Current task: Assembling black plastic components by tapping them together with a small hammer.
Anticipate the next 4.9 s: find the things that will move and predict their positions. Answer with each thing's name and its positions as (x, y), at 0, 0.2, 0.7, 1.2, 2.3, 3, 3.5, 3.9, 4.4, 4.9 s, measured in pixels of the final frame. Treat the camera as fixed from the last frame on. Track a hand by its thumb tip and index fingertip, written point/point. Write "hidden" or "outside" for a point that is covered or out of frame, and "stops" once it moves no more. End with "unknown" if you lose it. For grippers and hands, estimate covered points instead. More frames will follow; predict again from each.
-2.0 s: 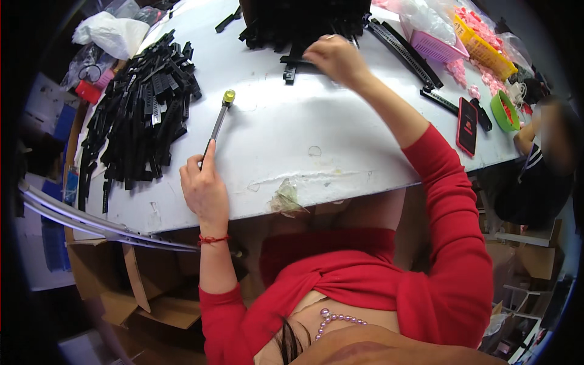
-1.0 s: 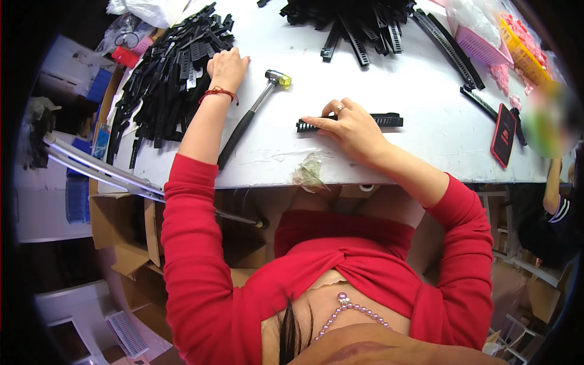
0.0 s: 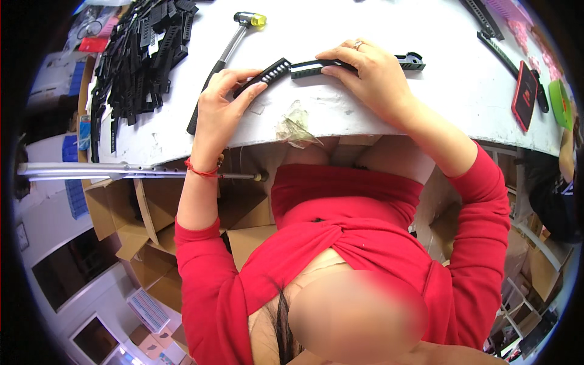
small hammer with yellow tip: (222, 62) (222, 62) (222, 62) (222, 62) (222, 62) (222, 62) (222, 62) (203, 70) (230, 92) (188, 69)
long black slotted strip: (358, 64) (356, 62) (357, 61) (371, 32) (378, 59) (371, 64) (365, 64) (361, 64) (359, 65) (375, 67)
short black slotted piece: (265, 78) (252, 77) (260, 75) (253, 77) (257, 76) (273, 68) (269, 69) (264, 63) (260, 68) (280, 65)
left hand: (254, 86)/(253, 70) (248, 88)/(249, 71) (252, 86)/(260, 66) (248, 85)/(251, 65) (242, 85)/(245, 66) (263, 76)/(273, 58) (256, 74)/(258, 49) (200, 97)/(192, 84) (204, 128)/(199, 92) (186, 114)/(175, 85)
right hand: (329, 69)/(321, 56) (327, 68)/(324, 56) (322, 67)/(323, 54) (327, 18)/outside (334, 65)/(319, 49) (329, 66)/(326, 54) (302, 73)/(303, 60) (290, 67)/(294, 55) (289, 67)/(293, 55) (321, 71)/(320, 53)

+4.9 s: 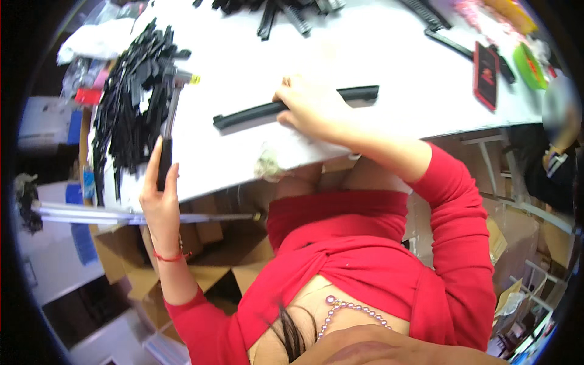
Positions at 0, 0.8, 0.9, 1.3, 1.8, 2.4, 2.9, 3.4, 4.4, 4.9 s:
small hammer with yellow tip: (170, 130) (185, 118) (184, 116) (181, 121) (176, 126) stops
long black slotted strip: (324, 98) outside (411, 5) stops
short black slotted piece: (242, 116) outside outside stops
long black slotted strip: (294, 16) (294, 16) (294, 16) (290, 14) (290, 104) (281, 102) (270, 76) (305, 84) (293, 118) (293, 124)
short black slotted piece: hidden hidden hidden hidden (144, 128) (201, 138) (212, 130) (204, 139) (209, 142) (216, 149)
left hand: (174, 167)/(162, 144) (193, 146)/(184, 127) (193, 146)/(184, 127) (186, 137)/(180, 125) (152, 123)/(144, 123) (210, 135)/(200, 129) (219, 132)/(208, 118) (271, 126)/(267, 101) (213, 145)/(213, 130) (222, 151)/(226, 134)
right hand: (282, 112)/(278, 96) outside outside (301, 21)/(305, 9) (314, 103)/(312, 96) (274, 138)/(264, 119) (227, 65)/(228, 50) (344, 58)/(348, 39) (261, 132)/(259, 120) (265, 138)/(263, 126)

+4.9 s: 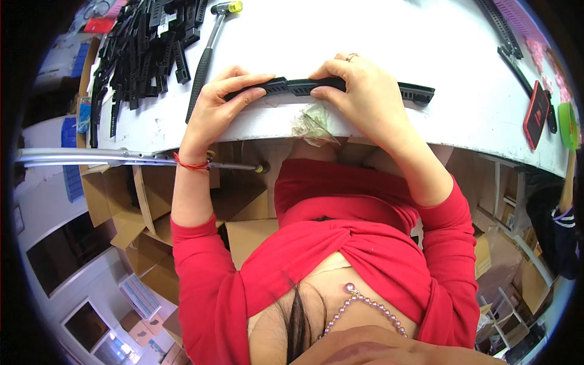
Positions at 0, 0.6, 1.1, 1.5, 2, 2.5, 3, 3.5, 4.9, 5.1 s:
small hammer with yellow tip: (207, 53) (207, 53) (175, 99) (232, 131) (165, 94) (235, 39) (230, 41) stops
long black slotted strip: (361, 88) (362, 87) (366, 88) (365, 90) (378, 95) (521, 34) (502, 9) (502, 9) hidden hidden
short black slotted piece: (257, 89) (258, 88) (257, 86) (256, 85) (272, 88) hidden hidden hidden hidden hidden
long black slotted strip: outside outside outside outside outside outside outside outside (379, 85) (379, 85)
left hand: (260, 92)/(270, 74) (219, 83)/(201, 65) (177, 168)/(156, 136) (201, 189)/(190, 155) (171, 161)/(155, 135) (223, 89)/(218, 62) (224, 91)/(214, 65) (202, 79)/(184, 61) (272, 87)/(269, 74) (274, 89)/(272, 79)
right hand: (318, 91)/(319, 77) (293, 91)/(296, 75) (292, 90)/(294, 75) (293, 87)/(294, 73) (319, 87)/(318, 69) unknown

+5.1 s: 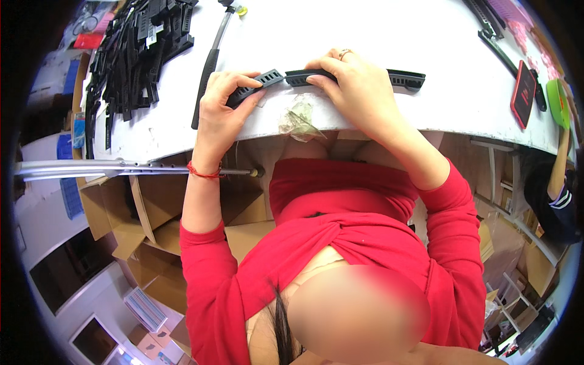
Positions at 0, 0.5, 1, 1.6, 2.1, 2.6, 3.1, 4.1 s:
small hammer with yellow tip: (214, 53) (214, 53) (214, 53) (214, 53) (214, 53) (184, 78) (223, 109) (225, 46)
long black slotted strip: (356, 77) (355, 77) (356, 77) (357, 74) (354, 73) (356, 75) (353, 75) outside
short black slotted piece: (255, 86) (255, 87) (257, 78) (259, 77) (259, 78) (253, 77) (248, 79) outside
left hand: (258, 91)/(255, 82) (261, 94)/(261, 73) (263, 85)/(270, 69) (266, 84)/(275, 67) (264, 83)/(273, 63) (186, 107)/(183, 88) (202, 160)/(197, 124) (218, 78)/(210, 60)
right hand: (312, 79)/(312, 69) (312, 77)/(312, 66) (314, 77)/(313, 67) (309, 76)/(311, 66) (291, 78)/(292, 64) (289, 78)/(294, 64) (284, 78)/(288, 61) outside

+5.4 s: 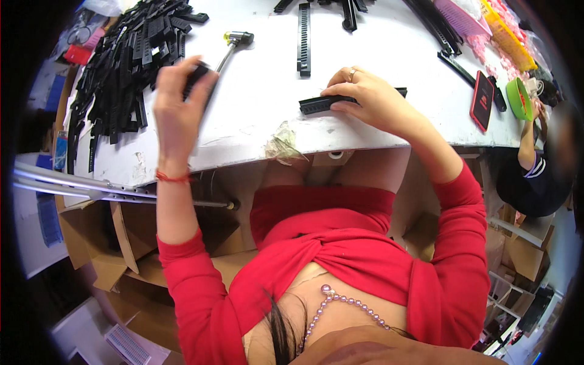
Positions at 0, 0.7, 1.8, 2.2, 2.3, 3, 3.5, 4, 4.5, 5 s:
small hammer with yellow tip: (216, 75) (216, 75) (216, 75) (216, 75) (216, 75) (216, 75) (195, 91) (169, 127) (171, 109) (205, 76)
long black slotted strip: (353, 99) (341, 98) (338, 101) (344, 96) (343, 95) (335, 99) (337, 102) (341, 105) (363, 108) (461, 31)
short black slotted piece: (194, 79) (245, 113) (247, 111) (245, 106) (245, 107) (250, 107) (243, 111) (247, 108) (268, 109) outside
left hand: (209, 80)/(201, 61) (249, 120)/(251, 102) (247, 117)/(252, 103) (245, 113)/(251, 100) (245, 113)/(250, 100) (251, 114)/(256, 100) (190, 121)/(182, 114) (172, 187)/(157, 155) (172, 153)/(160, 126) (197, 115)/(193, 90)
right hand: (334, 106)/(323, 91) (299, 110)/(295, 95) (298, 109)/(297, 97) (296, 108)/(295, 96) (293, 109)/(293, 96) (273, 112)/(272, 97) (267, 112)/(269, 98) (265, 111)/(266, 96) (322, 114)/(323, 99) (442, 12)/(448, 10)

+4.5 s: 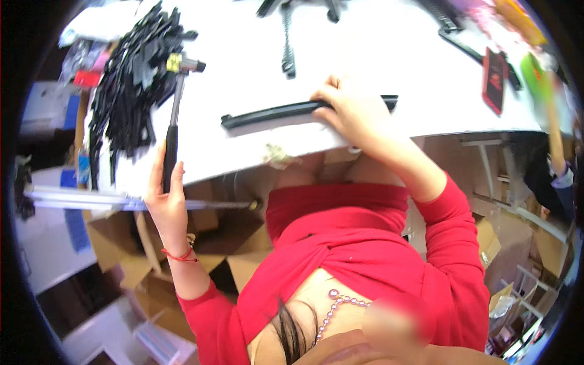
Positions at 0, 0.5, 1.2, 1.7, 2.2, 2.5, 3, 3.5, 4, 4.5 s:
small hammer with yellow tip: (174, 123) (206, 87) (192, 97) stops
long black slotted strip: (339, 105) (449, 1) (449, 1) hidden hidden hidden hidden hidden hidden hidden
short black slotted piece: (251, 117) outside outside hidden hidden hidden hidden hidden hidden hidden
long black slotted strip: (287, 40) (287, 40) (276, 51) (327, 71) (340, 91) (334, 108) stops
short black slotted piece: hidden hidden hidden hidden hidden (175, 73) (232, 91) (262, 107) (258, 111) (251, 128)
left hand: (180, 162)/(166, 140) (203, 124)/(195, 102) (168, 107)/(162, 95) (164, 87)/(148, 80) (175, 78)/(159, 68) (181, 72)/(174, 65) (223, 112)/(212, 111) (258, 114)/(253, 99) (264, 124)/(255, 94) (248, 134)/(252, 118)
right hand: (319, 112)/(319, 96) outside (284, 50)/(272, 47) (358, 86)/(345, 56) (378, 97)/(364, 77) (329, 109)/(327, 101) (316, 117)/(315, 102) (315, 116)/(315, 104) (317, 120)/(317, 108) (316, 119)/(317, 110)

